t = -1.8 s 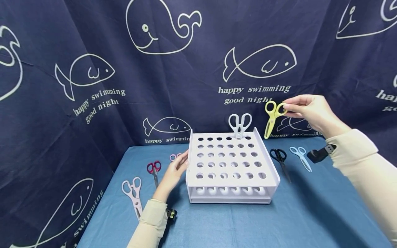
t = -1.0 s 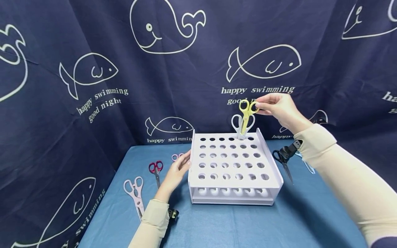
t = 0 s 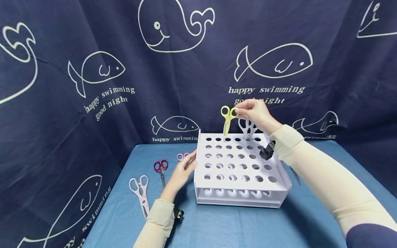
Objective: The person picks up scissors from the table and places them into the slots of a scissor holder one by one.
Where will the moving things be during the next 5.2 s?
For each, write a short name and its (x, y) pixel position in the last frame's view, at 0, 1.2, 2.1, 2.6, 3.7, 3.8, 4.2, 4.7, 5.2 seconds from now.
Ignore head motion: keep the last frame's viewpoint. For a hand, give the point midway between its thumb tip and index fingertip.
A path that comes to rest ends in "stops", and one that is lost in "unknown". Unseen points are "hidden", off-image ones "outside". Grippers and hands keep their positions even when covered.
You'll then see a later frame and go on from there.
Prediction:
yellow scissors: (228, 121) (218, 134) stops
right hand: (239, 109) (225, 126) (226, 134) (226, 133) (225, 123) (226, 122) (242, 110) (263, 106) (285, 111)

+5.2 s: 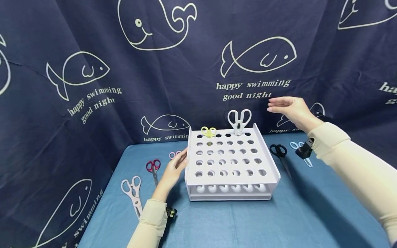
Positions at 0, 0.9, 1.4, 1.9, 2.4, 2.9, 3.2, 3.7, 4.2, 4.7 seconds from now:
right hand: (271, 105) (290, 119) (296, 123) (299, 128) (301, 135) (303, 140) (303, 143) (306, 144) (306, 146) (309, 146)

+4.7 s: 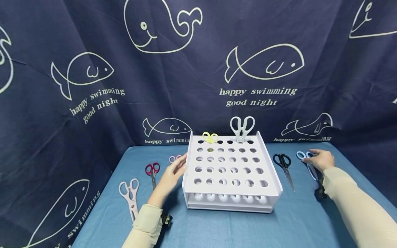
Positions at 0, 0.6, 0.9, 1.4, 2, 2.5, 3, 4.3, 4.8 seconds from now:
light blue scissors: (308, 163) (310, 165) (309, 164) (310, 159) (312, 145) (305, 131) (293, 120) (257, 120) (244, 126)
right hand: (314, 156) (318, 158) (319, 155) (318, 148) (327, 133) (321, 119) (310, 107) (274, 108) (260, 114)

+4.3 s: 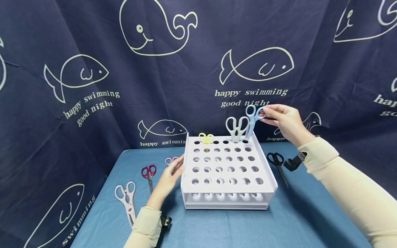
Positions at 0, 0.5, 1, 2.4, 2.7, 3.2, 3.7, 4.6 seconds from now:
light blue scissors: (252, 121) (240, 127) (236, 131) (228, 136) (227, 138) (226, 140) (226, 143) (226, 145)
right hand: (268, 108) (254, 114) (248, 119) (239, 124) (238, 126) (235, 130) (235, 135) (235, 139)

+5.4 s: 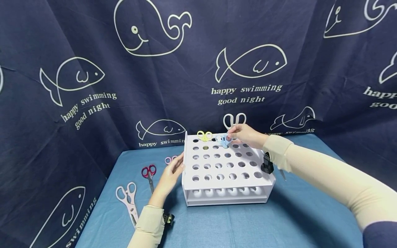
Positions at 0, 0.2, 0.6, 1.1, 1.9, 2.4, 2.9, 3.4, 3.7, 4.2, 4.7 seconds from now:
right hand: (232, 136) (231, 134) (231, 133) (232, 135) (233, 137) (234, 137) (234, 140) (235, 141) (235, 139) (235, 130) (246, 122)

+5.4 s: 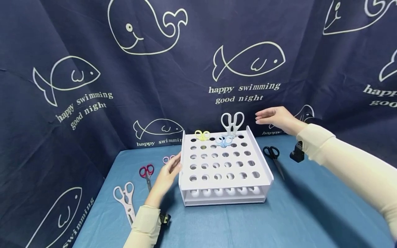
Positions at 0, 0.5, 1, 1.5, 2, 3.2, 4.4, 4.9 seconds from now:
right hand: (260, 118) (266, 125) (269, 135) (271, 141) (273, 145) (276, 150) (283, 146) (281, 140)

